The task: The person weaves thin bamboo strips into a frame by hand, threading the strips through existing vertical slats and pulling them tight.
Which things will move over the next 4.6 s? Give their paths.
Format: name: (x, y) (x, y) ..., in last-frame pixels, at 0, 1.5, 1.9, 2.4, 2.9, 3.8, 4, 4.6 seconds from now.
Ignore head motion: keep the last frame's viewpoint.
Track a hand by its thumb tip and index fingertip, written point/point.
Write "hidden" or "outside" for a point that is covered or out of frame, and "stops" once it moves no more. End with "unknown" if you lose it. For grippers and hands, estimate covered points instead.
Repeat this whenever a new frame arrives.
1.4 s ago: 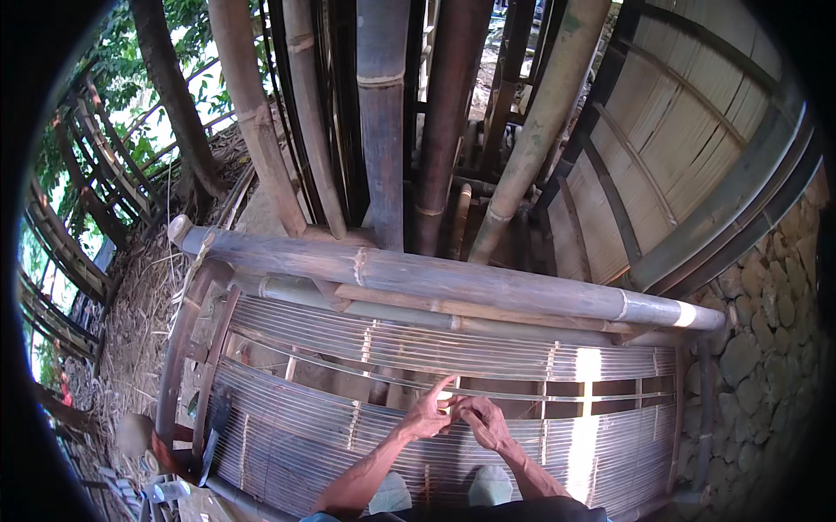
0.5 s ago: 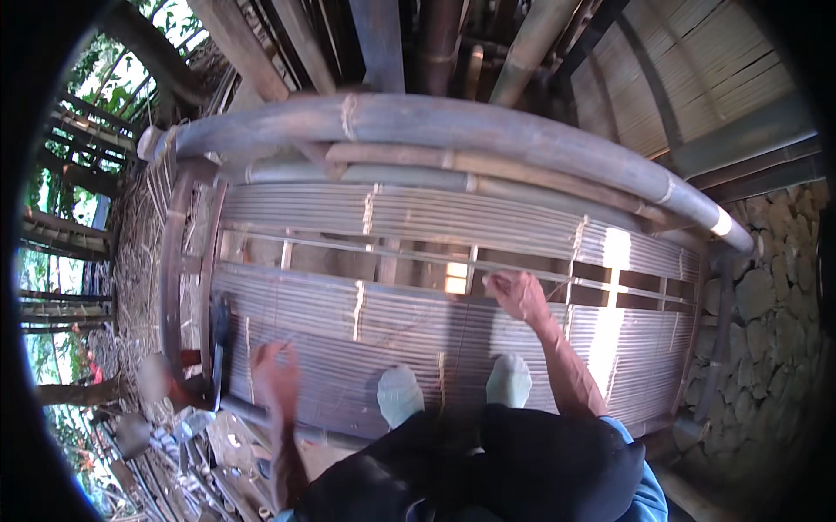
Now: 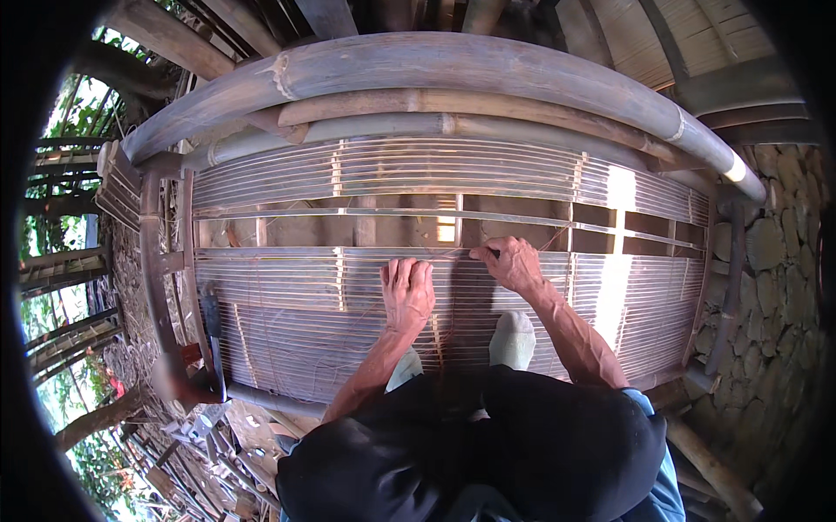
thin bamboo slat: (451, 214) (451, 214) (446, 210) (450, 233) (445, 239) (443, 235) (443, 235) (436, 217)
thin reddish binding cord: (452, 254) (406, 338) (334, 299) (401, 228) (456, 218) (362, 277) hidden hidden
left hand: (432, 267)/(428, 265) (351, 350)/(362, 383) (250, 347)/(256, 363) (364, 210)/(375, 201) (444, 212)/(440, 205) (288, 359)/(284, 358) (253, 445)/(239, 440) (235, 259)/(228, 250)
right hand: (476, 250)/(484, 253) (422, 329)/(439, 314) (481, 221)/(490, 210) (473, 216)/(477, 206) (474, 218)/(468, 212) (455, 197)/(444, 192) (393, 209)/(388, 201) (365, 216)/(369, 206)

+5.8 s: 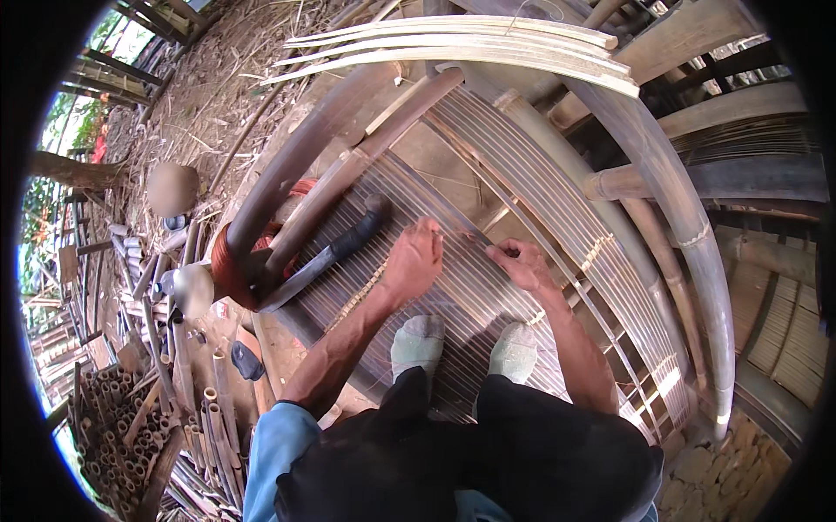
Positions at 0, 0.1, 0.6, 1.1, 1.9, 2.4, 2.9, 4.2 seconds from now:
thin reddish binding cord: (452, 235) (453, 241) (424, 261) (378, 293) (377, 247) (484, 226) stops
left hand: (438, 237)/(433, 234) (428, 251)/(419, 257) (293, 279)/(319, 314) (290, 319)/(310, 352) (222, 245)/(241, 231) (473, 220)/(476, 216) (476, 218)/(481, 201) (475, 218)/(483, 205)
right hand: (487, 251)/(494, 251) (489, 250)/(497, 252) (483, 254)/(491, 235) (415, 265)/(435, 273) (532, 217)/(529, 214) (486, 236)/(487, 225) (490, 238)/(488, 231) (492, 236)/(501, 211)

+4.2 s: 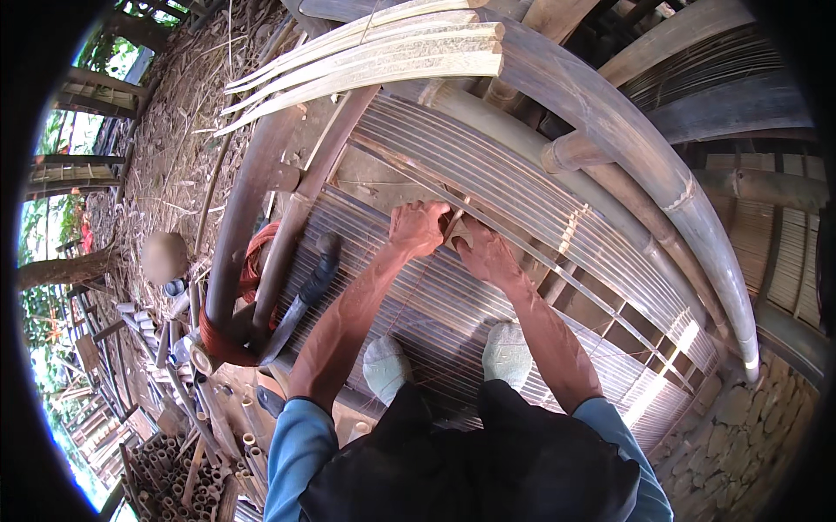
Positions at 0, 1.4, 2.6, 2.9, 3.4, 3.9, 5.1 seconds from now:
thin reddish binding cord: (447, 228) (416, 272) (392, 286) (415, 273) (408, 286) (394, 322) (370, 342)
left hand: (437, 223)/(443, 207) (391, 289)/(383, 263) (333, 322)/(319, 316) (396, 288)/(387, 286) (370, 324)/(367, 322) (370, 340)/(372, 346) (288, 400)/(313, 418)
right hand: (458, 239)/(462, 209) (455, 278)/(451, 262) (449, 260)/(453, 247) (448, 262)/(452, 246) (453, 258)/(461, 241) (406, 293)/(404, 298) (405, 306)/(416, 295)

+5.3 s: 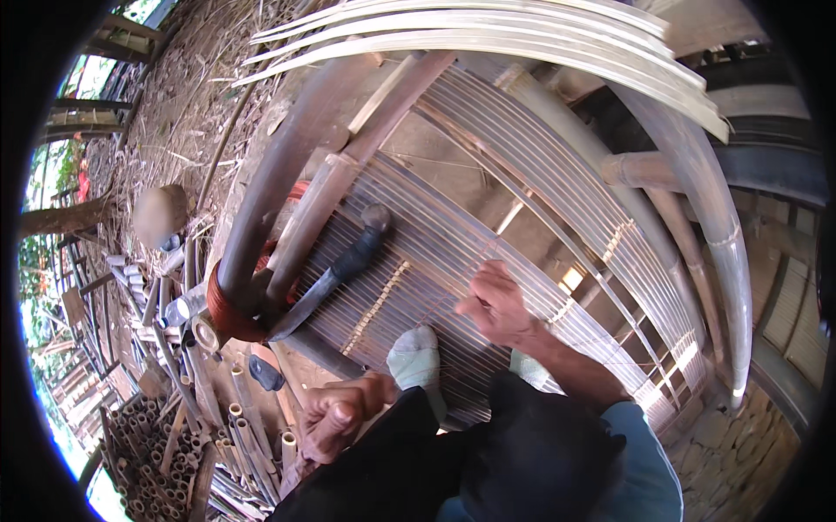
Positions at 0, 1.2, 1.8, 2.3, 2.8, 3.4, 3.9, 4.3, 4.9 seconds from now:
thin bamboo slat: (596, 274) (588, 304) (606, 320) stops
thin reddish binding cord: (431, 334) (377, 270) (485, 210) (480, 228) (411, 238) (384, 247) (413, 256) (478, 229) (437, 228)
left hand: (327, 403)/(338, 429) (176, 253)/(182, 227) (472, 200)/(475, 185) (451, 228)/(458, 195) (320, 277)/(316, 270) (240, 326)/(242, 337) (319, 287)/(312, 282) (463, 238)/(457, 233) (363, 214)/(367, 245)
right hand: (440, 297)/(464, 299) (533, 251)/(541, 254) (497, 222)/(494, 217) (502, 241)/(505, 234) (493, 236)/(506, 237) (503, 239)/(514, 243) (502, 236)/(502, 238) (503, 236)/(503, 235) (507, 239)/(511, 234)

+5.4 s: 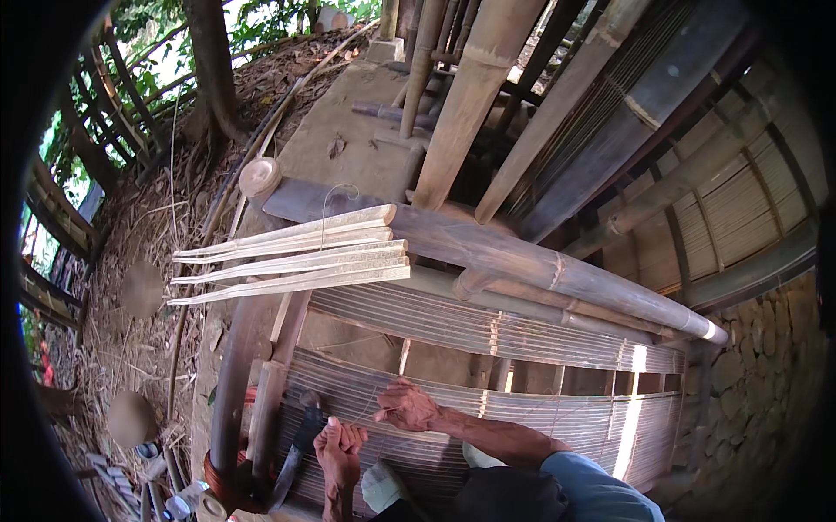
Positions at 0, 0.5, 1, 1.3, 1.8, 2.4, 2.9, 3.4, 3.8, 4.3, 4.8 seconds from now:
thin bamboo slat: (516, 359) (516, 359) (520, 372) (518, 388) stops
thin reddish binding cord: (366, 420) (370, 405) (361, 417) (346, 409) (376, 339) (396, 360) (382, 375) (314, 423) (369, 397) (379, 379) (377, 388)
left hand: (329, 416)/(340, 446) (316, 431)/(332, 443) (324, 459)/(315, 452) (285, 455)/(288, 458) (352, 352)/(353, 341) (382, 355)/(373, 342) (377, 393)/(368, 362) (216, 493)/(209, 492) (344, 418)/(334, 409) (367, 392)/(360, 383) (350, 402)/(352, 411)
right hand: (376, 421)/(385, 411) (416, 363)/(411, 350) (431, 360)/(424, 347) (414, 376)/(416, 371) (406, 361)/(406, 348) (415, 359)/(410, 357) (402, 371)/(402, 369) (400, 376)/(406, 368) stops

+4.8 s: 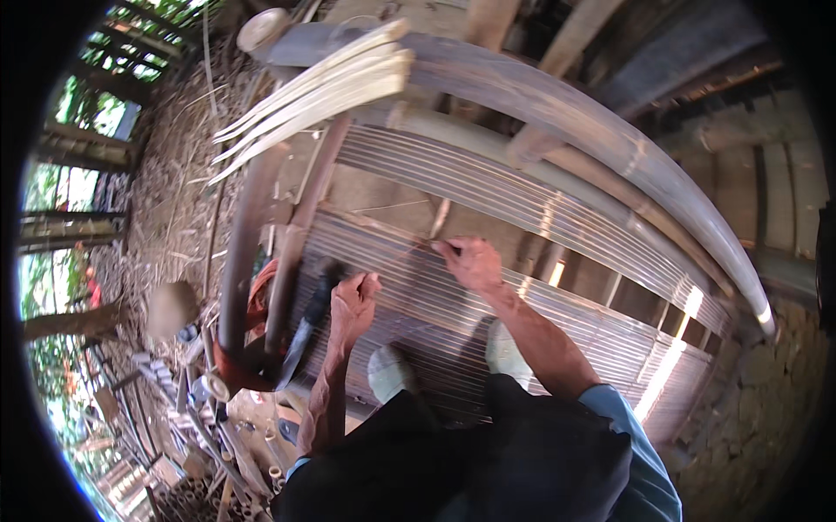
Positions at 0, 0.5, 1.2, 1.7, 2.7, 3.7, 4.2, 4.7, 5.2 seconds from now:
thin bamboo slat: hidden (577, 252) (577, 252) (570, 248) (560, 277) (555, 276) (546, 279) stops
thin reddish binding cord: (402, 260) (372, 263) (379, 318) (332, 280) (401, 206) (433, 234) (445, 239) (402, 211) (418, 241)
left hand: (368, 274)/(371, 284) (290, 274)/(305, 290) (315, 318)/(326, 350) (223, 321)/(245, 339) (395, 204)/(398, 198) (433, 240)/(426, 191) (398, 253)/(388, 220) (325, 201)/(313, 213) (359, 247)/(351, 244)
right hand: (431, 247)/(440, 248) (436, 247)/(443, 236) (393, 298)/(417, 293) (495, 220)/(493, 205) (470, 229)/(472, 220) (451, 244)/(449, 241) (521, 206)/(507, 220) (496, 214)/(490, 222) (497, 215)/(492, 224)

